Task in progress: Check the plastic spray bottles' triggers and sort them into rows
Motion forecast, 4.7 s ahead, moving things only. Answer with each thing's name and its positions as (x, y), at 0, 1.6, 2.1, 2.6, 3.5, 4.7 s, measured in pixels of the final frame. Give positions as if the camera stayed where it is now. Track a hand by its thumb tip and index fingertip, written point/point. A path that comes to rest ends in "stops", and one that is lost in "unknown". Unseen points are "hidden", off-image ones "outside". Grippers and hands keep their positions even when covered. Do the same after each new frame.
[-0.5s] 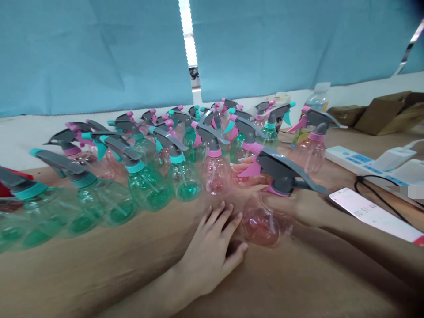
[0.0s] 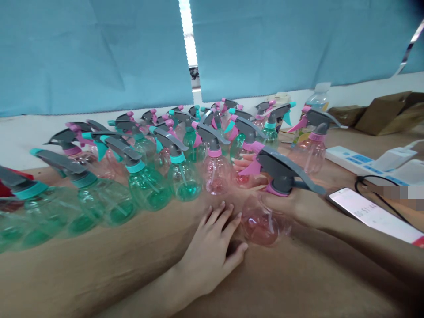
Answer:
pink spray bottle with grey trigger head: (270, 205) (271, 207) (272, 208) (284, 223) (307, 172) (289, 149)
left hand: (245, 248)/(242, 218) (245, 248)/(242, 221) (245, 245)/(242, 219) (244, 241)/(240, 217) (254, 232)/(252, 212) (282, 223)/(283, 206)
right hand: (258, 192)/(258, 193) (260, 194)/(257, 196) (246, 192)/(253, 190) (256, 211)/(253, 186) (289, 166)/(301, 162) (324, 144)/(328, 149)

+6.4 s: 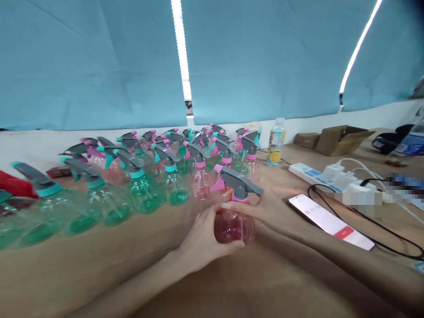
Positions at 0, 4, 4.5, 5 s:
pink spray bottle with grey trigger head: (234, 215) (229, 204) (229, 204) hidden
left hand: (241, 244)/(229, 207) (212, 249)/(210, 221) (212, 250)/(210, 221) unknown
right hand: (228, 205)/(228, 197) (219, 192)/(218, 185) (220, 192)/(222, 194) unknown

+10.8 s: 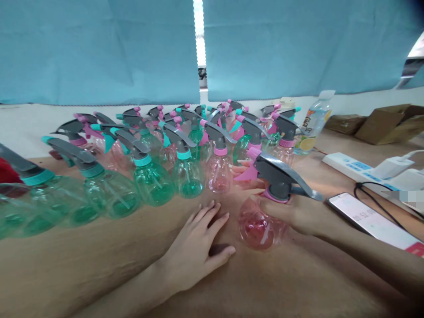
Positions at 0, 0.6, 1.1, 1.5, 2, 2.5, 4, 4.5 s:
pink spray bottle with grey trigger head: (267, 208) (266, 210) (265, 211) (266, 212) (269, 214) hidden (334, 150) (330, 150)
left hand: (233, 250)/(229, 217) (233, 250)/(228, 217) (234, 251)/(229, 217) (233, 251)/(229, 217) (233, 251)/(228, 217) (232, 249)/(228, 216) (296, 220)/(289, 201) unknown

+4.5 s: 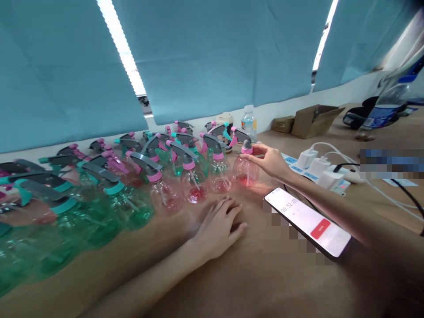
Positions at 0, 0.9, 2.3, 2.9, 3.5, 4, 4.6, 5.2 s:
green spray bottle with grey trigger head: hidden hidden hidden hidden outside (123, 310) (126, 272) (123, 273)
right hand: (243, 157)/(245, 150) (116, 286)/(113, 273) outside unknown

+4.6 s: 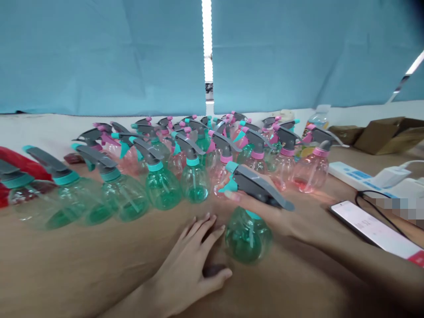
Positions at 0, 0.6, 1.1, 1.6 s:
right hand: (231, 193)/(241, 199) (230, 200)/(225, 193) (231, 200)/(222, 188) (228, 203)/(221, 197)

